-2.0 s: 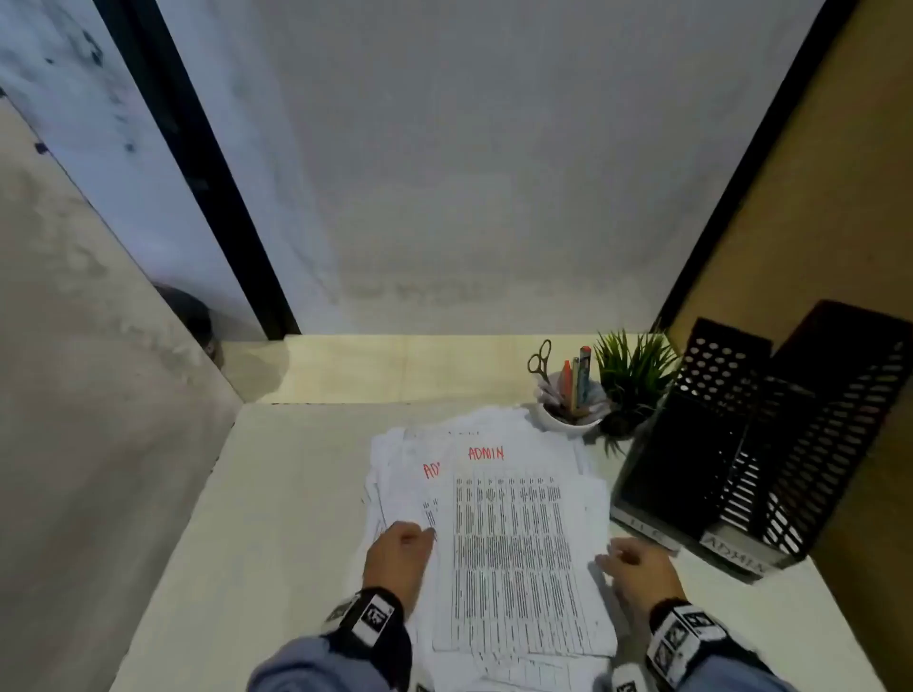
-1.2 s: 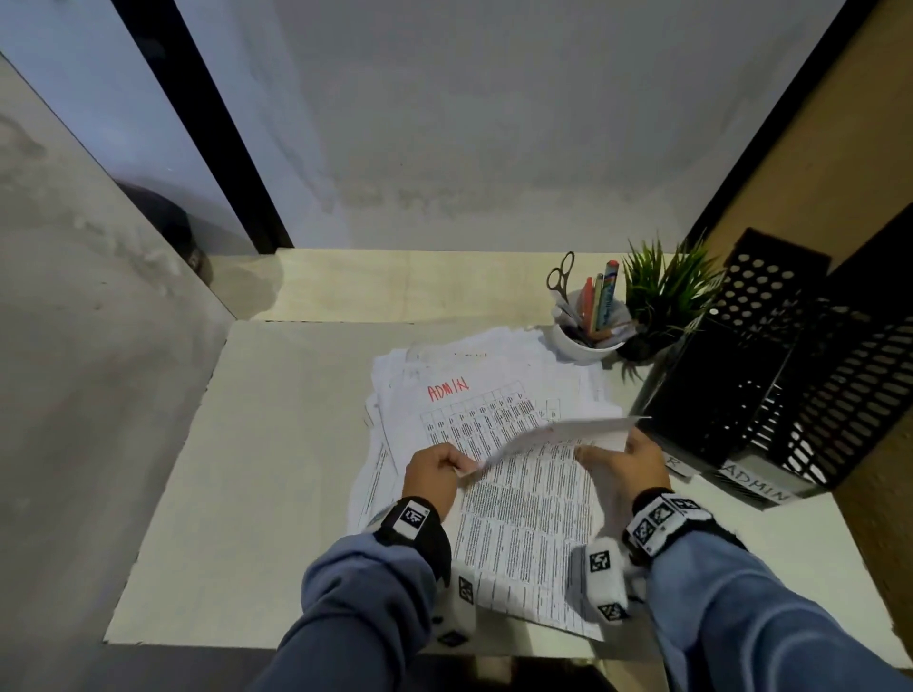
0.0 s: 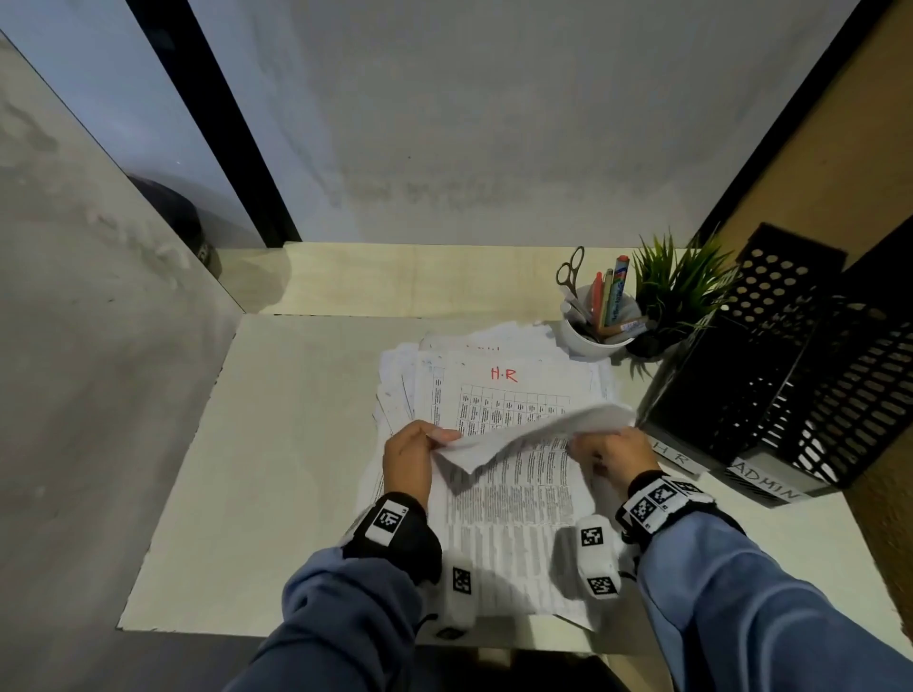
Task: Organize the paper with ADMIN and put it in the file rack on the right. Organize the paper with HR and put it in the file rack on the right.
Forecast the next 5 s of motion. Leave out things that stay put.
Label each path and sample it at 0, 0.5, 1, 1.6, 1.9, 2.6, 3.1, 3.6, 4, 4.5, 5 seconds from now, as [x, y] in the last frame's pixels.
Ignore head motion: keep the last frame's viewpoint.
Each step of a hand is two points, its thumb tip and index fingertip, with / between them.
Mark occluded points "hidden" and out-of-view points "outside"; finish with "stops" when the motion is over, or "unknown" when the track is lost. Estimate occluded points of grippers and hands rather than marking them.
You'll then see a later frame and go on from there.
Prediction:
papers marked ADMIN in red: [521, 499] [534, 367] [631, 349] outside [891, 323] [859, 386] stops
papers marked H.R in red: [511, 392] [511, 392] [511, 392] [511, 392] [511, 392] [511, 392] [511, 392] [496, 479] [501, 497] [512, 494] [520, 453]
left hand: [433, 441]/[451, 440] [480, 361]/[478, 350] [555, 379]/[548, 402] [852, 384]/[871, 348] [865, 411]/[837, 383] [498, 420]/[469, 406] [444, 465]/[414, 452] [423, 472]/[422, 456] [436, 439]/[426, 437] [410, 451]/[429, 445] [485, 413]/[473, 409]
right hand: [575, 454]/[575, 439] [605, 354]/[618, 325] [692, 386]/[694, 364] [887, 428]/[872, 415] [893, 438]/[882, 413] [838, 377]/[824, 331] [558, 467]/[576, 452] [572, 473]/[561, 468] [588, 492]/[576, 473] [571, 471]/[576, 468] [574, 429]/[570, 406]

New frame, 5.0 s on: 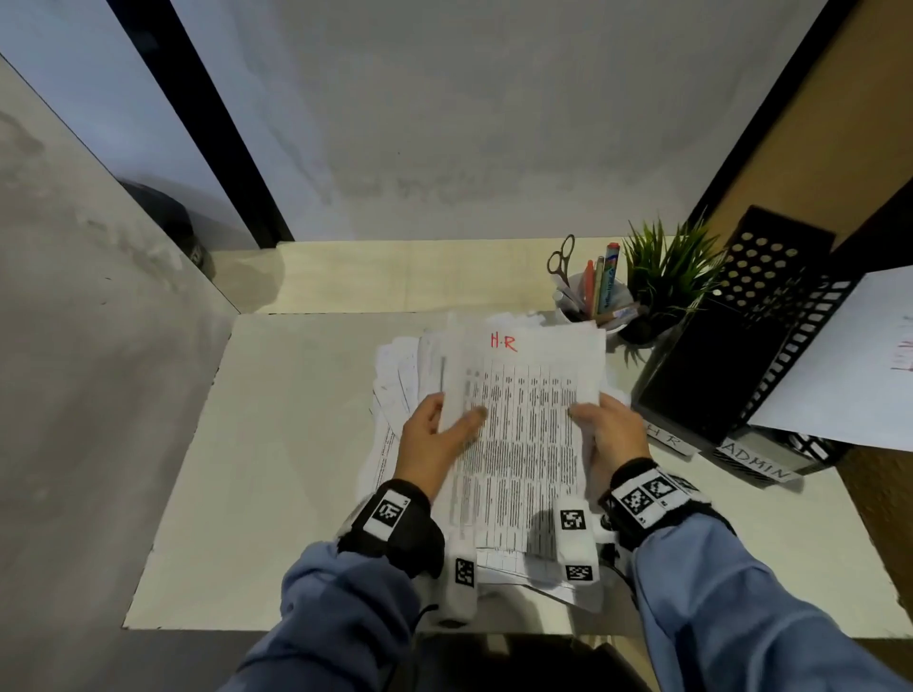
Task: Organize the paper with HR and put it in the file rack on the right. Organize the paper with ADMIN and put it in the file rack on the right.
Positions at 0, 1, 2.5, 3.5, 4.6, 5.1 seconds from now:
papers marked H.R in red: [516, 439] [697, 299] [702, 348] stops
papers marked ADMIN in red: [488, 382] [488, 382] [488, 382] [504, 432] [512, 474] [515, 457]
left hand: [480, 401]/[469, 399] [669, 260]/[671, 273] [449, 451]/[429, 451] [410, 424]/[416, 427] [421, 442]/[425, 436] [450, 402]/[449, 404]
right hand: [570, 415]/[566, 393] [684, 437]/[689, 427] [569, 454]/[569, 449] [603, 434]/[605, 420] [580, 454]/[585, 421] [570, 414]/[572, 402]

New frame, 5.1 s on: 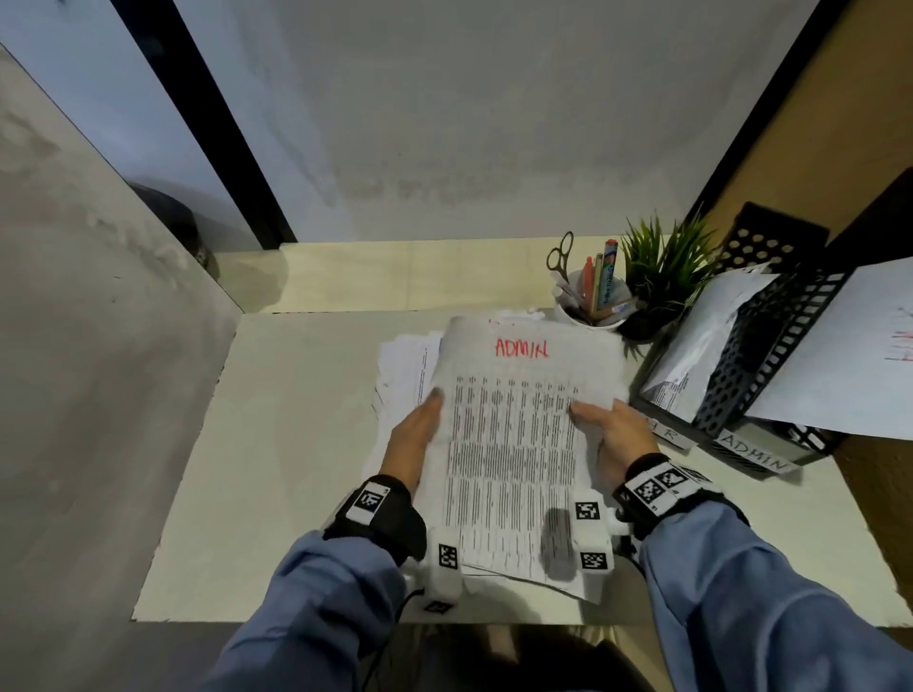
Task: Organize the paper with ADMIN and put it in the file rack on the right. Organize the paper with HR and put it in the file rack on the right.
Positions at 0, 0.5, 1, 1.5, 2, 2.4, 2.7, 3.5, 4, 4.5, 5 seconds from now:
papers marked ADMIN in red: [516, 449] [511, 407] [559, 338] [689, 284] outside [862, 325] [835, 339] [871, 352] stops
papers marked H.R. in blue: hidden [517, 432] [517, 432] [517, 432] [517, 432] [517, 432] [517, 432] [517, 432] [508, 477] stops
left hand: [452, 395]/[451, 398] [483, 406]/[484, 401] [533, 376]/[536, 369] [642, 324]/[612, 360] [854, 363]/[898, 280] [832, 404]/[826, 341] [811, 418]/[825, 362] [448, 447]/[441, 437] [423, 464]/[437, 454] [415, 427]/[397, 416] [423, 436]/[437, 431]
right hand: [570, 407]/[572, 396] [570, 397]/[563, 391] [624, 358]/[642, 332] [807, 335]/[837, 299] [902, 377]/[897, 376] outside outside [565, 454]/[572, 451] [581, 463]/[579, 444] [563, 457]/[572, 443] [570, 462]/[569, 440]

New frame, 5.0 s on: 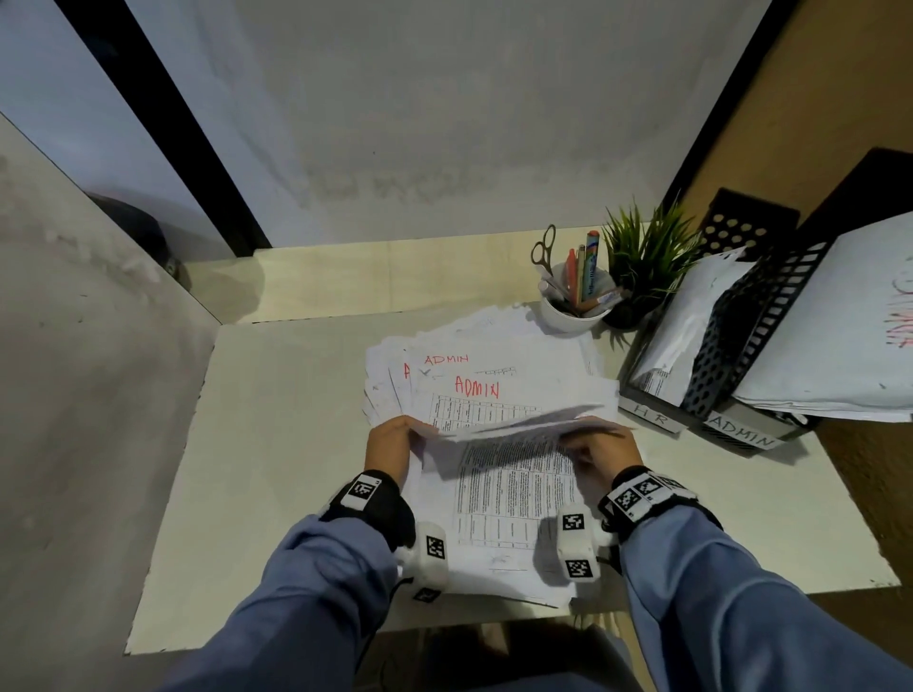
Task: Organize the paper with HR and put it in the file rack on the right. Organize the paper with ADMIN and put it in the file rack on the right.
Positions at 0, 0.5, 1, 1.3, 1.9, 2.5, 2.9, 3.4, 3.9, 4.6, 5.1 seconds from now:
papers marked H.R. in blue: [506, 478] [512, 356] [507, 342] [602, 271] [739, 272] [691, 316] stops
papers marked ADMIN in red: [482, 402] [482, 402] [482, 402] [482, 402] [482, 402] [482, 402] [482, 402] [482, 497] [499, 508] [505, 482] [511, 457]
left hand: [418, 439]/[433, 433] [446, 358]/[443, 343] [449, 388]/[450, 394] [528, 279]/[529, 293] [704, 249]/[701, 243] [567, 264]/[561, 260] [439, 439]/[397, 427] [404, 440]/[416, 434] [405, 442]/[411, 433] [411, 433]/[427, 428] [445, 402]/[453, 405]
right hand: [567, 454]/[564, 433] [583, 342]/[580, 318] [592, 360]/[590, 355] [653, 329]/[687, 349] [775, 311]/[794, 328] [698, 309]/[720, 290] [561, 436]/[571, 433] [555, 455]/[579, 437] [570, 464]/[567, 448] [572, 460]/[572, 450] [573, 431]/[583, 409]

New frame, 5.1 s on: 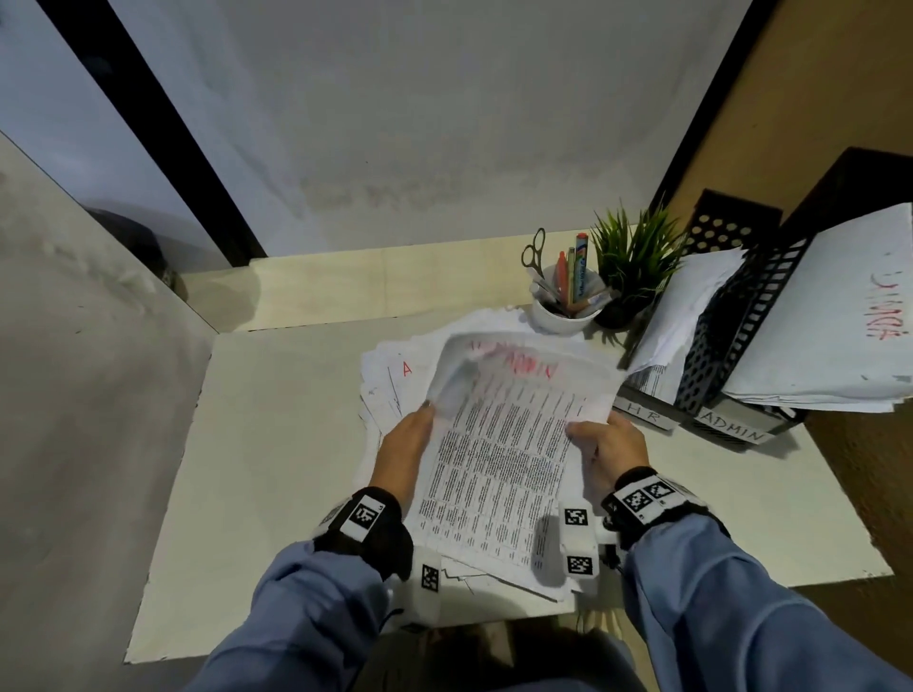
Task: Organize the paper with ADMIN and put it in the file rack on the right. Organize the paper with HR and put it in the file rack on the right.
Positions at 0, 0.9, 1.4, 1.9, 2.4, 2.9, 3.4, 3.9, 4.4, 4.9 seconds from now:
papers marked ADMIN in red: [506, 457] [677, 313] outside [882, 269] [789, 306] [817, 320] stops
faintly printed papers marked HR: [483, 378] [483, 378] [483, 378] [483, 378] [483, 378] [483, 378] [513, 491] [500, 486] [502, 478] [503, 382]
left hand: [440, 404]/[448, 406] [577, 362]/[577, 387] [815, 320]/[877, 231] [795, 357]/[805, 299] [683, 366]/[699, 353] [455, 454]/[414, 430] [430, 484]/[454, 476] [427, 433]/[413, 427] [403, 449]/[425, 442] [451, 386]/[446, 368]
right hand: [567, 430]/[576, 408] [733, 351]/[746, 335] [882, 329]/[867, 354] outside [895, 309]/outside [589, 475]/[590, 465] [556, 454]/[562, 428] unknown

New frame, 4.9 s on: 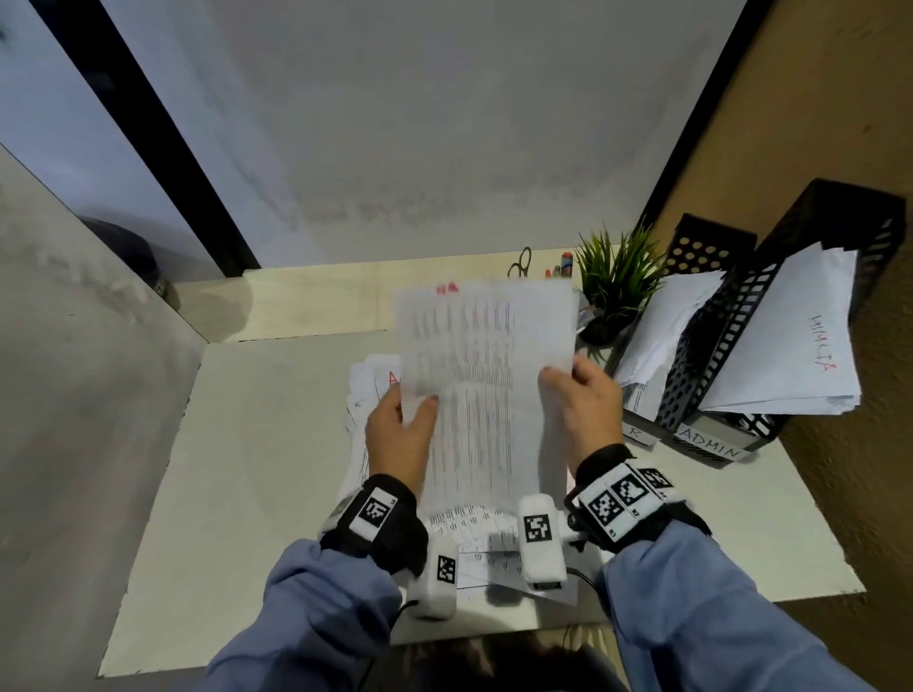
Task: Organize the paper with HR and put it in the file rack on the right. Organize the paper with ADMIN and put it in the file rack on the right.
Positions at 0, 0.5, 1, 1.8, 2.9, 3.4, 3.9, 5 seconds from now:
faintly printed papers marked HR: [485, 397] [497, 372] [608, 314] [722, 291] [660, 321] stops
papers marked Admin in red: [471, 528] [471, 528] [471, 528] [471, 528] [471, 528] [472, 460] [488, 488] [497, 466]
left hand: [435, 400]/[430, 382] [446, 414]/[423, 444] [549, 305]/[577, 266] [687, 265]/[709, 270] [430, 454]/[390, 445] [413, 466]/[401, 441] [397, 483]/[423, 472] [417, 458]/[407, 444]
right hand: [546, 373]/[539, 364] [563, 404]/[554, 392] [646, 370]/[656, 357] [741, 323]/[732, 278] [563, 454]/[579, 460] [547, 480]/[551, 460] [554, 461]/[542, 447] [548, 448]/[550, 436]

